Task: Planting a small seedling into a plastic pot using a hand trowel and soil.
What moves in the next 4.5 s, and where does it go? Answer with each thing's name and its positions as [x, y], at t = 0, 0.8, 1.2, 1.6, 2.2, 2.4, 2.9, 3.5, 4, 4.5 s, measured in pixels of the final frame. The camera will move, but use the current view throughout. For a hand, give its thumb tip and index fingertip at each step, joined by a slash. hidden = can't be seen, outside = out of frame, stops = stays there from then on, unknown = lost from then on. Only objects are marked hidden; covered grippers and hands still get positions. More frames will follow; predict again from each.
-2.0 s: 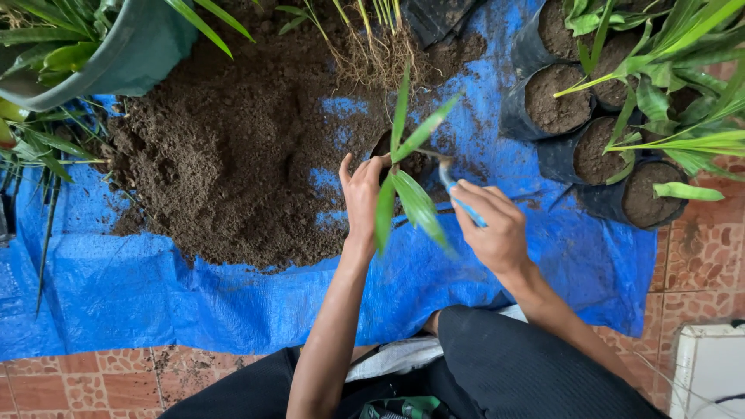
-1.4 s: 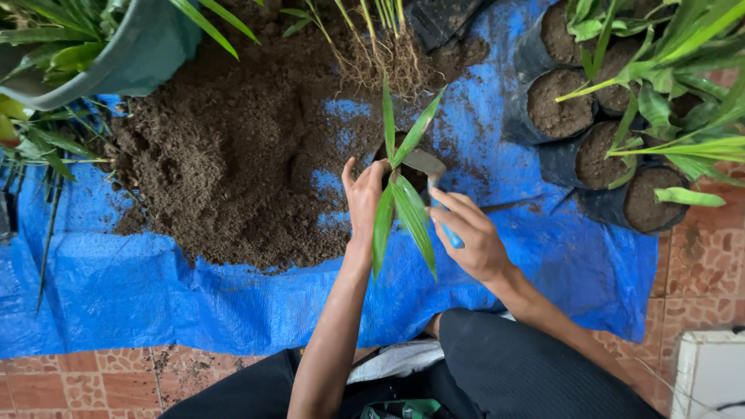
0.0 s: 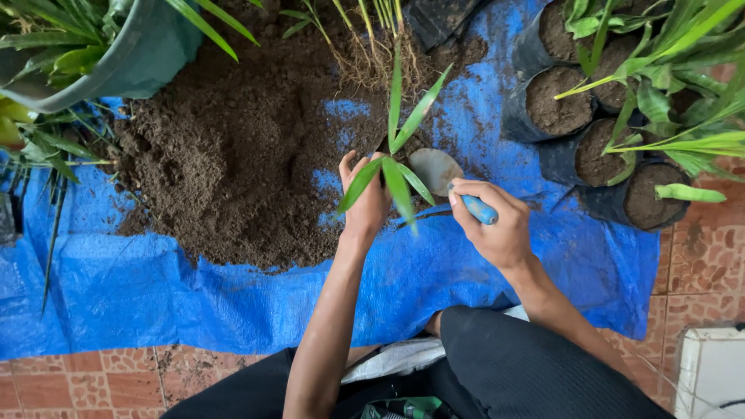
hand trowel with blue handle: [452, 187] [449, 182] [439, 193] [444, 196] [445, 192] [455, 190] [452, 161] [415, 125] [416, 133] [441, 152]
small palm seedling with long green leaves: [388, 157] [398, 143] [402, 141] [400, 140] [399, 141] [399, 152] [400, 167] [403, 179] stops
right hand: [454, 192]/[454, 189] [448, 184]/[451, 180] [440, 192]/[447, 186] [440, 191]/[447, 188] [446, 190]/[449, 188] [456, 186]/[455, 182] [456, 172]/[466, 162] [446, 121]/[447, 117] [444, 140]/[453, 131] [463, 177]/[477, 175]

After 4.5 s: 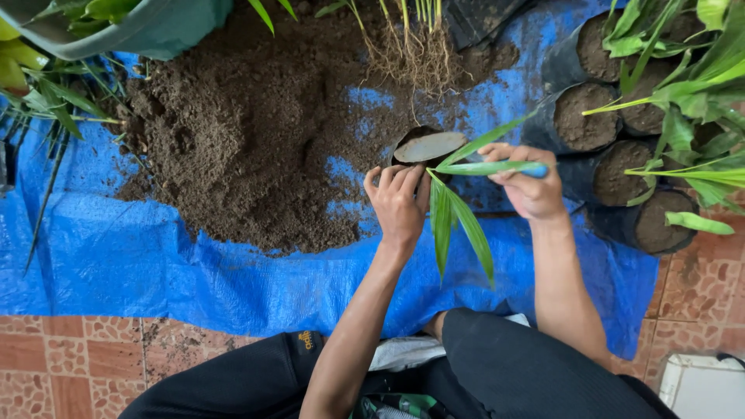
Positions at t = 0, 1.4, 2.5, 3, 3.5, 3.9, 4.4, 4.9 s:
hand trowel with blue handle: [471, 151] [459, 146] [484, 197] [448, 202] [446, 203] [463, 194] [463, 187] [466, 192]
small palm seedling with long green leaves: [432, 171] [434, 175] [426, 132] stops
left hand: [426, 168]/[424, 163] [429, 171]/[427, 164] [422, 154]/[416, 149] [422, 151]/[415, 147] [422, 152]/[415, 147] [423, 156]/[415, 150] [421, 157]/[414, 152] [420, 158]/[410, 155]
right hand: [491, 179]/[506, 178] [487, 163]/[496, 160] [484, 214]/[496, 215] [444, 227]/[439, 228] [451, 231]/[441, 236] [479, 221]/[476, 227] [483, 207]/[481, 218] [486, 217]/[484, 226]

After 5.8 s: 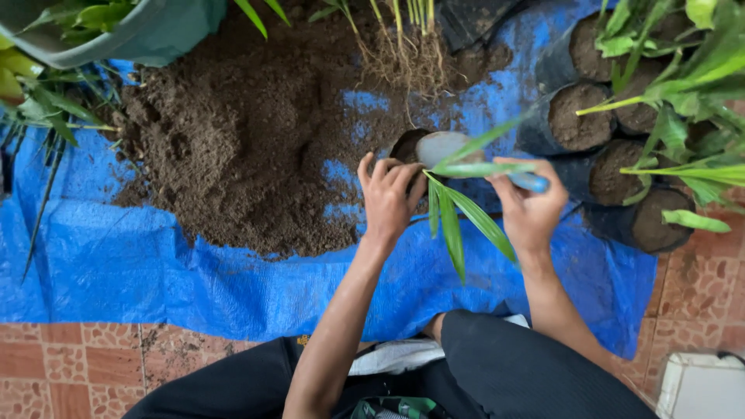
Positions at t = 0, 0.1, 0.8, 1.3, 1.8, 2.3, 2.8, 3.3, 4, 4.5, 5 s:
hand trowel with blue handle: [477, 162] [483, 158] [459, 151] [464, 170] [453, 162] [463, 168] [471, 176] [453, 229] [352, 210] [339, 201] [410, 236]
small palm seedling with long green leaves: [427, 173] [427, 173] [424, 174] [426, 178] [423, 176] [415, 168] [416, 163] [413, 155] [430, 166] [433, 158] [432, 155]
left hand: [425, 174]/[423, 166] [422, 172]/[420, 165] [418, 173]/[418, 166] [419, 174]/[415, 170] [417, 173]/[415, 165] [415, 169]/[413, 165] [415, 173]/[410, 163] [413, 168]/[406, 163] [422, 170]/[416, 164] [428, 165]/[423, 157] [423, 166]/[417, 156]
right hand: [488, 171]/[503, 173] [493, 170]/[511, 175] [464, 169]/[478, 164] [474, 197]/[479, 207] [460, 190]/[467, 208] [468, 186]/[472, 189] [461, 185]/[463, 180] [470, 230]/[473, 226] [393, 233]/[393, 231] [385, 235]/[384, 224] [433, 254]/[426, 239]

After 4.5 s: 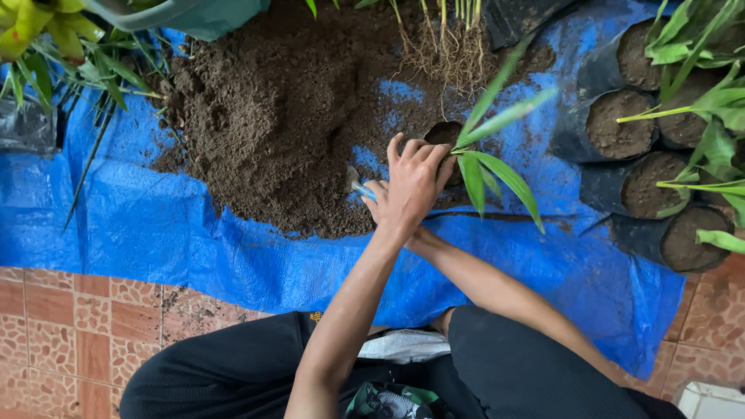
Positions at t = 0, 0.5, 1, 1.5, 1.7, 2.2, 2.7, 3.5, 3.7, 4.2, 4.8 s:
hand trowel with blue handle: [359, 187] [426, 228] [484, 217] [485, 206] [478, 203] [532, 203] [502, 187] [481, 195] [473, 196] [463, 201] [483, 196]
small palm seedling with long green leaves: [458, 151] [456, 149] [455, 144] [453, 142] [453, 141] [451, 139] [452, 145] [452, 141] [453, 143] [450, 138] [451, 136]
right hand: [400, 226]/[400, 216] [446, 248]/[442, 232] [512, 234]/[505, 217] [513, 210]/[507, 198] [511, 201]/[506, 196] [540, 211]/[553, 198] [504, 190]/[506, 183] [482, 192]/[487, 185] [473, 196]/[480, 188] [468, 197]/[479, 198] [486, 224]/[484, 226]

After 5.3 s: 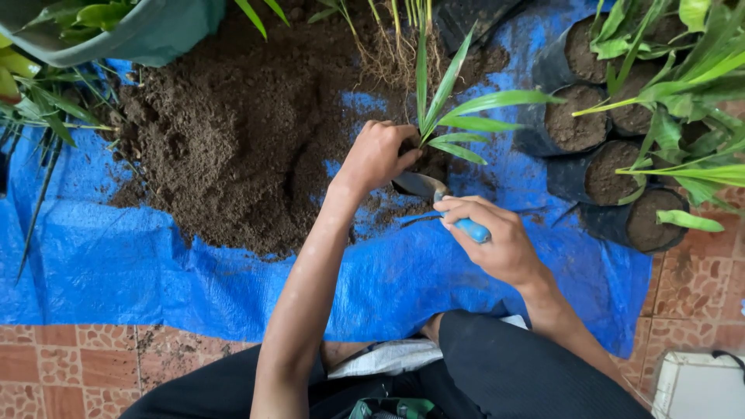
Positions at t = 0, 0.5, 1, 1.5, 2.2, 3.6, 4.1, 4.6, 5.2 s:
hand trowel with blue handle: [440, 197] [450, 195] [444, 196] [446, 206] [529, 137] [456, 143] [463, 141] [461, 147] [465, 149]
small palm seedling with long green leaves: [425, 139] [426, 140] [427, 139] [438, 148] [429, 182] [427, 179] [427, 177] stops
left hand: [417, 152]/[412, 145] [417, 154]/[414, 148] [418, 154]/[415, 149] [430, 157]/[424, 149] [430, 185]/[425, 172] [425, 182]/[422, 173] [423, 179]/[421, 171] [419, 174]/[416, 165] [417, 172]/[415, 170]
right hand: [448, 220]/[445, 219] [461, 221]/[455, 227] [456, 224]/[454, 228] [464, 245]/[447, 251] [565, 174]/[593, 152] [472, 151]/[493, 148] [478, 148]/[495, 150] [470, 155]/[482, 153] [481, 164]/[495, 166]

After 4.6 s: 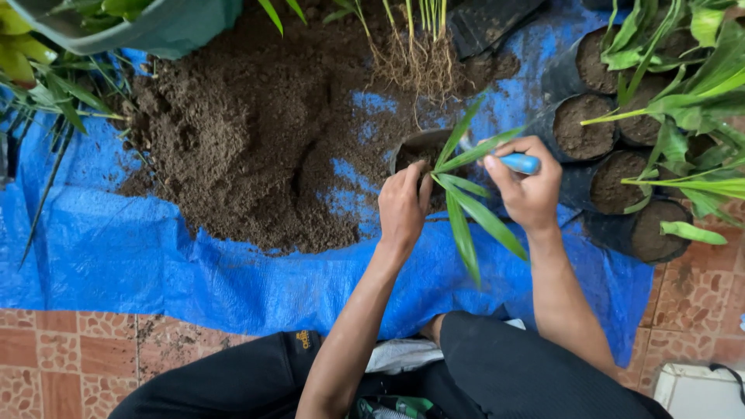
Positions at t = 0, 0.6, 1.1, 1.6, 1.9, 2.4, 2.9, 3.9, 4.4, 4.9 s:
hand trowel with blue handle: [471, 149] [475, 152] [463, 160] [467, 157] [524, 161] [503, 206] [476, 209] [371, 203] [337, 184] [340, 181]
small palm seedling with long green leaves: [433, 172] [435, 172] [441, 181] [439, 178] [434, 165] [430, 145] [436, 150] [433, 155] [434, 150] [439, 150]
left hand: [428, 174]/[426, 165] [425, 172]/[423, 169] [431, 179]/[429, 179] [431, 177]/[428, 174] [425, 168]/[426, 160] [422, 163]/[418, 153] [423, 160]/[422, 152] [427, 163]/[424, 154] [430, 161]/[424, 153] [433, 159]/[428, 155]
right hand: [480, 157]/[492, 156] [490, 167]/[503, 170] [484, 178]/[500, 178] [484, 179]/[498, 183] [548, 174]/[565, 167] [522, 197]/[527, 197] [499, 203]/[499, 204] [393, 233]/[392, 221] [382, 228]/[378, 216] [379, 221]/[374, 208]

